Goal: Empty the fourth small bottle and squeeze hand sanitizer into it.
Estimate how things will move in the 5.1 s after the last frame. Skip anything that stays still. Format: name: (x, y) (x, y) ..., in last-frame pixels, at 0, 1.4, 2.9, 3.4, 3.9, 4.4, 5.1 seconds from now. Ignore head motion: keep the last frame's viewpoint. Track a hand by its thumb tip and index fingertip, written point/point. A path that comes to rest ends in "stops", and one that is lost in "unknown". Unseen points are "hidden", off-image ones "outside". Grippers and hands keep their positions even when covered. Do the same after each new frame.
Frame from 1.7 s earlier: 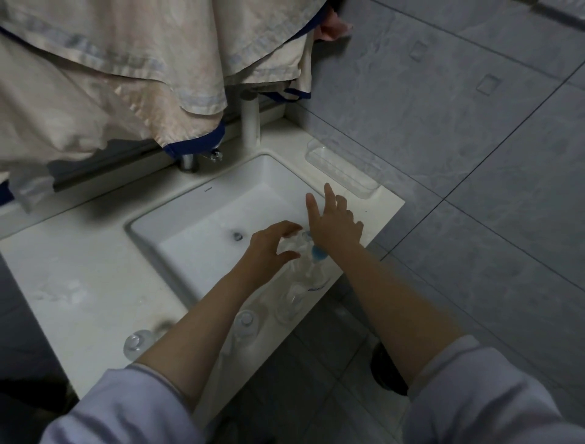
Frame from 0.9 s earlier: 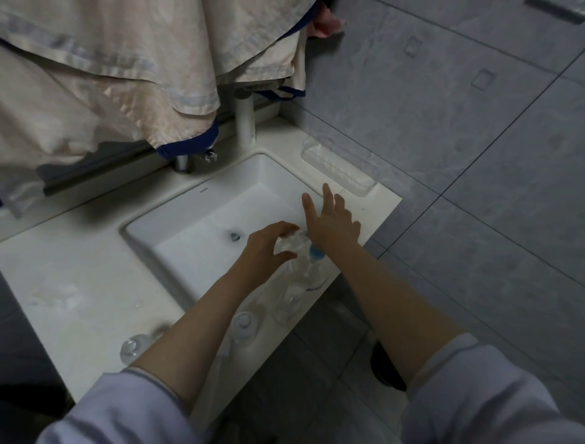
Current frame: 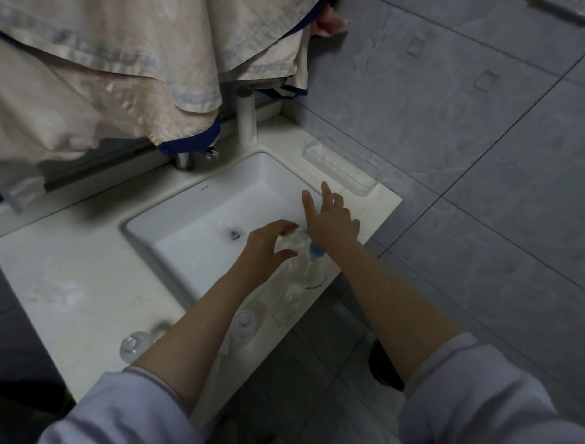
left hand: (299, 249)/(297, 225) (301, 234)/(299, 228) (295, 245)/(292, 224) stops

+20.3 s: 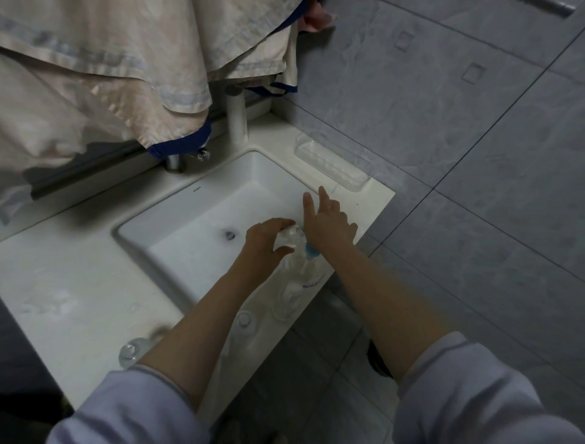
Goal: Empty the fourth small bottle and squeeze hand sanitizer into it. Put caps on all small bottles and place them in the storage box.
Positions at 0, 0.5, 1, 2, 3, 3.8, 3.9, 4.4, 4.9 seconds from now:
small clear plastic bottle: (288, 238) (289, 239) (288, 238) (281, 230) (189, 330) (155, 431) (154, 432) (139, 424) (140, 420)
left hand: (295, 243)/(291, 221) (299, 239)/(288, 223) (296, 242)/(290, 222) (286, 239)/(282, 217) (204, 329)/(183, 300) (174, 422)/(147, 407) (174, 421)/(149, 411) (157, 414)/(131, 407) (160, 412)/(128, 406)
right hand: (306, 197)/(323, 189) (306, 199)/(323, 190) (305, 204)/(319, 190) (303, 191)/(313, 180) (233, 288)/(225, 265) (201, 381)/(193, 371) (200, 381)/(189, 366) (207, 374)/(185, 377) (207, 382)/(195, 387)

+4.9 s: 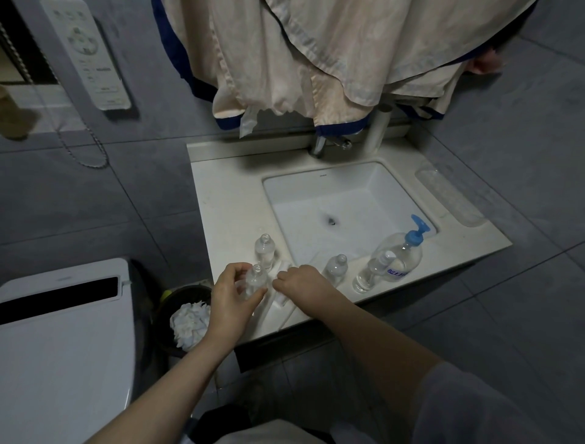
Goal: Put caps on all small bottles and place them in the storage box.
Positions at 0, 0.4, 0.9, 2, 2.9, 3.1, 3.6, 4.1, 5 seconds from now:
small clear plastic bottle: (256, 283) (255, 286) (269, 277) (296, 253) (307, 253) (305, 252) (307, 253) (311, 257) (280, 267)
white spray cap with tube: (281, 297) (284, 290) (303, 213) (315, 224) (331, 228) (330, 229) (332, 230) (335, 239) (295, 243)
left hand: (267, 286)/(254, 269) (267, 291)/(251, 269) (280, 282)/(270, 270) (307, 261)/(301, 240) (314, 263)/(314, 241) (314, 262)/(313, 241) (317, 263)/(314, 241) (319, 269)/(320, 247) (294, 270)/(283, 253)
right hand: (293, 296)/(285, 294) (298, 292)/(292, 286) (300, 222)/(303, 209) (306, 234)/(313, 221) (309, 228)/(320, 224) (318, 235)/(324, 227) (321, 235)/(323, 221) (320, 241)/(326, 236) (275, 244)/(296, 238)

